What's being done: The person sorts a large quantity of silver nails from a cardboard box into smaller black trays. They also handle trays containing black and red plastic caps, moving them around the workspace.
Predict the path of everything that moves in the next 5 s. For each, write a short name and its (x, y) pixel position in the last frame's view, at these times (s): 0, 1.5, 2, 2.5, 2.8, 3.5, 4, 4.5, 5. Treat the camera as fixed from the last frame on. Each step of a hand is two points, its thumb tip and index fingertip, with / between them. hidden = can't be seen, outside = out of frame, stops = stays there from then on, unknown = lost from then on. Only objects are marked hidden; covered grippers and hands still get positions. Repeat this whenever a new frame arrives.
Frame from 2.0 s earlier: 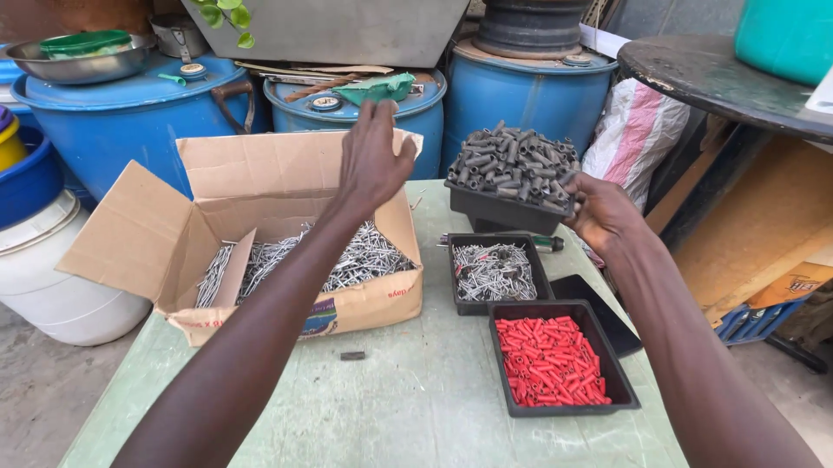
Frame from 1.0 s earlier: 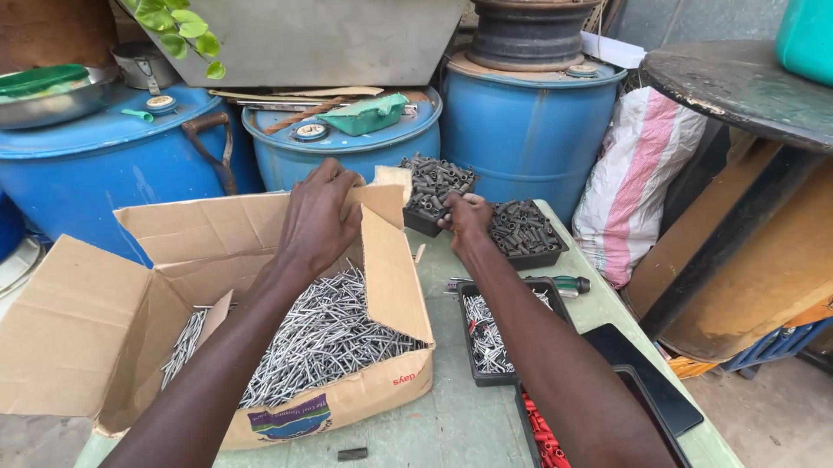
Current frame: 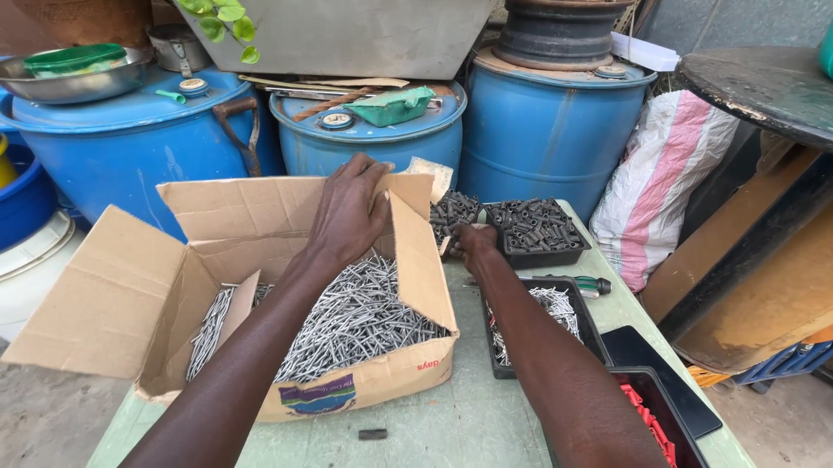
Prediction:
black tray of dark grey caps: (452, 218) (399, 230) stops
cardboard box of nails: (293, 312) (281, 364) (281, 343) stops
bent silver nail: hidden hidden hidden hidden hidden (379, 286) (386, 324) (365, 310) (334, 291)
left hand: (380, 197)/(391, 169) outside/(253, 457) (275, 312)/(284, 286) (299, 339)/(315, 309) (296, 360)/(301, 348) (299, 342)/(310, 321) (300, 353)/(312, 342) (286, 303)/(299, 290) (294, 299)/(306, 300)
right hand: (455, 232)/(456, 231) (410, 418)/(404, 420) (358, 342)/(330, 295) (376, 346)/(360, 317) (388, 368)/(364, 341) (390, 306)/(378, 279) (386, 337)/(371, 328) (374, 324)/(367, 318) (336, 299)/(336, 299)

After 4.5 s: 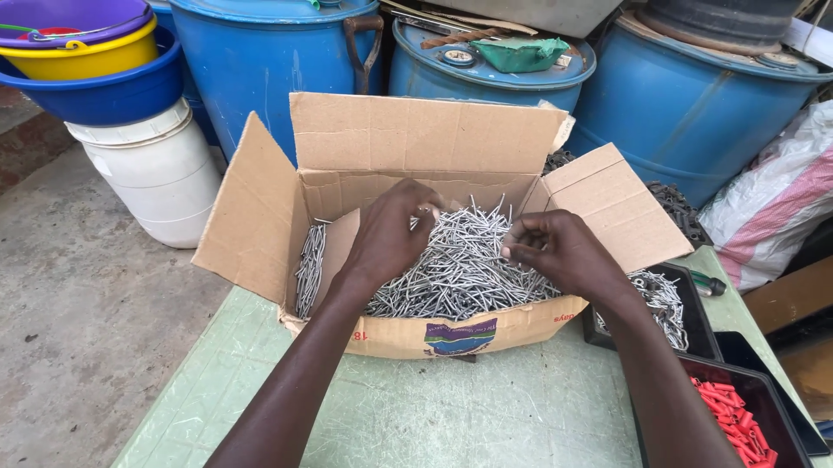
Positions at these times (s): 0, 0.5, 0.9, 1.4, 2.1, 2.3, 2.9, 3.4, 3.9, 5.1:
bent silver nail: (501, 242) (477, 216) (472, 217) (475, 218) (479, 231) (483, 238) (495, 244) (513, 252) (501, 249) (502, 254)
left hand: (432, 216)/(445, 207) (440, 214)/(449, 218) (447, 237)/(447, 246) (467, 224)/(468, 214) (462, 236)/(461, 254) (463, 247)/(465, 265) (477, 249)/(479, 266) (487, 248)/(480, 268) (481, 248)/(473, 263) (482, 254)/(472, 273)
right hand: (508, 257)/(501, 250) (477, 224)/(476, 224) (484, 219)/(489, 230) (482, 226)/(475, 225) (489, 228)/(482, 233) (491, 235)/(491, 243) (504, 243)/(505, 238) (528, 258)/(522, 262) (514, 267)/(501, 267) (508, 280)/(515, 279)

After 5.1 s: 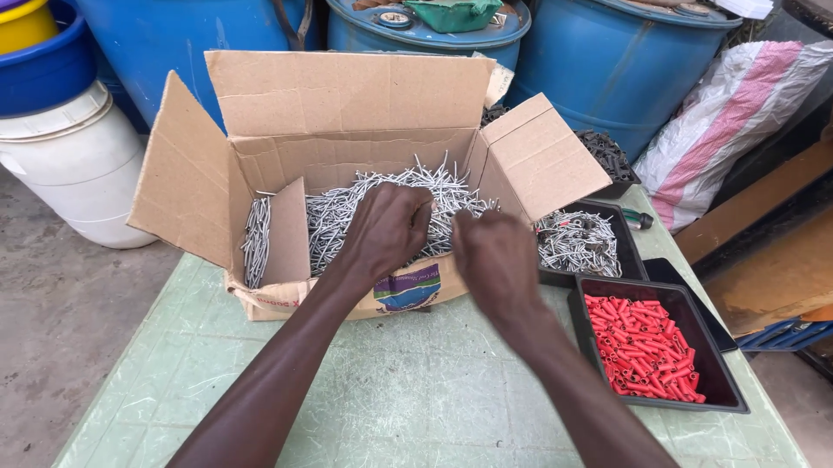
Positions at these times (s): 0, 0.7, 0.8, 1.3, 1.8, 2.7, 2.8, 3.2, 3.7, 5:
bent silver nail: (444, 208) (448, 195) (455, 197) (456, 195) (452, 194) (440, 208) (457, 195) (462, 194) (464, 194) (408, 178)
left hand: (425, 210)/(418, 229) (419, 199)/(421, 222) (424, 204)/(427, 228) (427, 199)/(427, 221) (421, 194)/(420, 218) (421, 194)/(425, 214) (428, 195)/(438, 211) (433, 201)/(439, 219) (441, 206)/(452, 225) (391, 161)/(410, 162)
right hand: (452, 232)/(459, 230) (472, 208)/(466, 209) (479, 194)/(467, 196) (481, 206)/(482, 213) (479, 209)/(473, 210) (454, 220)/(453, 233) (484, 194)/(478, 200) (486, 192)/(484, 200) (488, 185)/(482, 189) (447, 200)/(442, 203)

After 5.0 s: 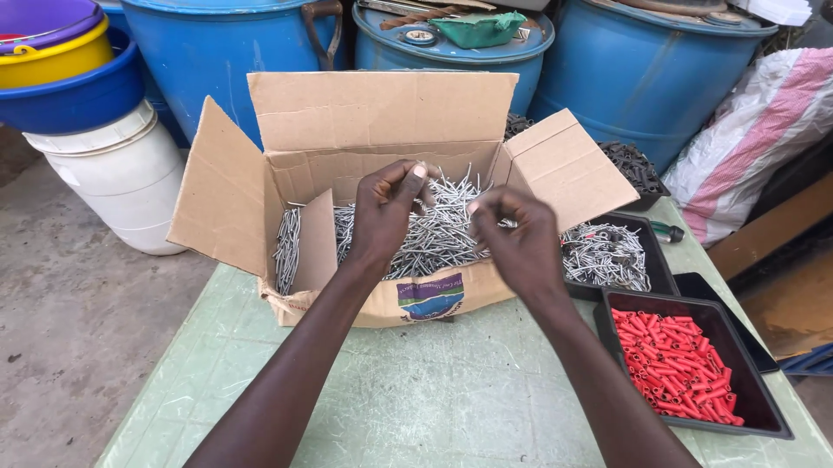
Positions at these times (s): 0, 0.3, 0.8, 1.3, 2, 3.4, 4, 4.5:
cardboard box of nails: (396, 217) (396, 217) (396, 217) (396, 217) (396, 217) (396, 217) (400, 218) (424, 224)
black smartphone: (726, 316) (726, 316) (726, 316) (726, 316) (725, 314) (716, 295) stops
bent silver nail: (436, 189) (433, 185) (454, 210) hidden hidden hidden hidden hidden
left hand: (420, 173)/(439, 173) (422, 167)/(437, 158) (468, 219)/(471, 200) (607, 323)/(631, 299) (625, 380)/(646, 344) (590, 299)/(617, 281) (562, 269)/(546, 240) (569, 284)/(569, 263)
right hand: (474, 210)/(470, 213) (477, 192)/(475, 194) (497, 232)/(503, 202) (812, 379)/outside (733, 365)/(745, 324) (748, 357)/(741, 342) (741, 353)/(736, 343) (752, 349)/(753, 328)

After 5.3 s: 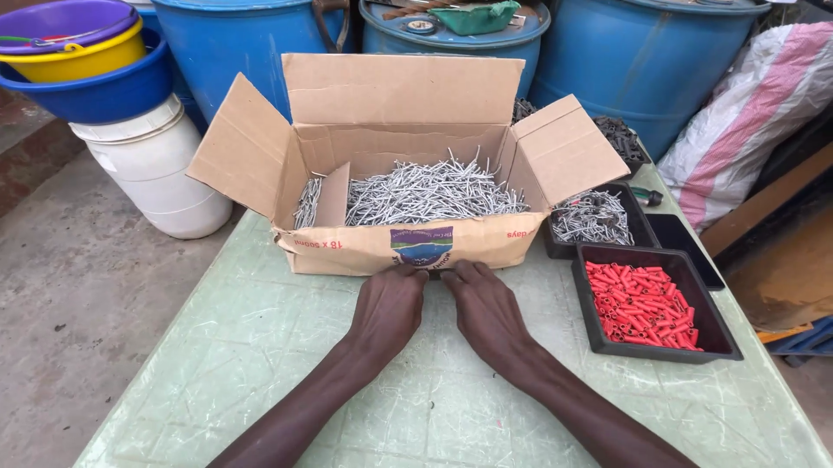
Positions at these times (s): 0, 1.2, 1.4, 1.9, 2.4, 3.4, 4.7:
left hand: (414, 285)/(422, 287) (414, 297)/(419, 279) (420, 294)/(424, 283) (430, 302)/(439, 283) (517, 191)/(532, 163) (478, 179)/(486, 179) (481, 179)/(490, 184)
right hand: (459, 285)/(444, 283) (457, 294)/(451, 281) (456, 296)/(439, 286) (455, 294)/(460, 299) (648, 143)/(656, 148) (635, 180)/(626, 175) (616, 178)/(644, 187)

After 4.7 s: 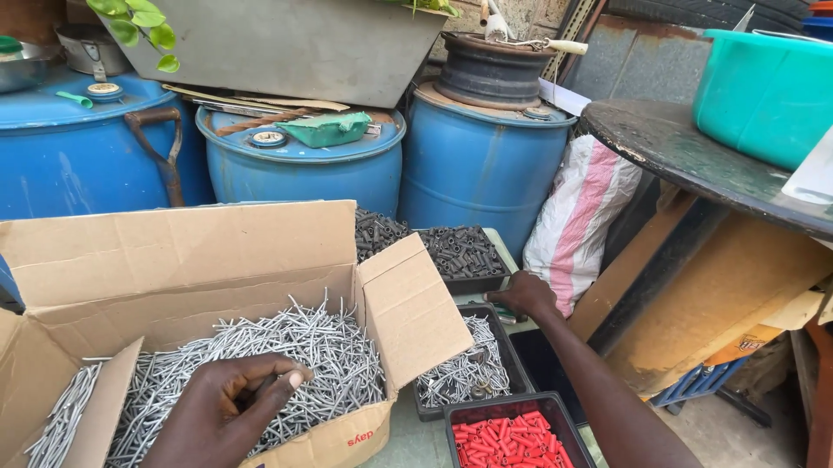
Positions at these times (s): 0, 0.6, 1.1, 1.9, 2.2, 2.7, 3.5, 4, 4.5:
cardboard box of nails: (208, 358) (208, 358) (208, 358) (223, 383) (215, 387) (201, 400) (176, 402) stops
left hand: (299, 379)/(318, 375) (302, 385)/(319, 384) (275, 376)/(299, 362) outside outside outside (166, 433)/(182, 402) (227, 387)/(232, 390) (200, 364)/(212, 356)
right hand: (482, 296)/(509, 303) (496, 257)/(494, 238) (495, 245)/(490, 220) (318, 367)/(311, 384) (322, 383)/(314, 387) (238, 457)/(215, 412) (300, 398)/(292, 391) (302, 375)/(297, 352) (247, 387)/(249, 364)

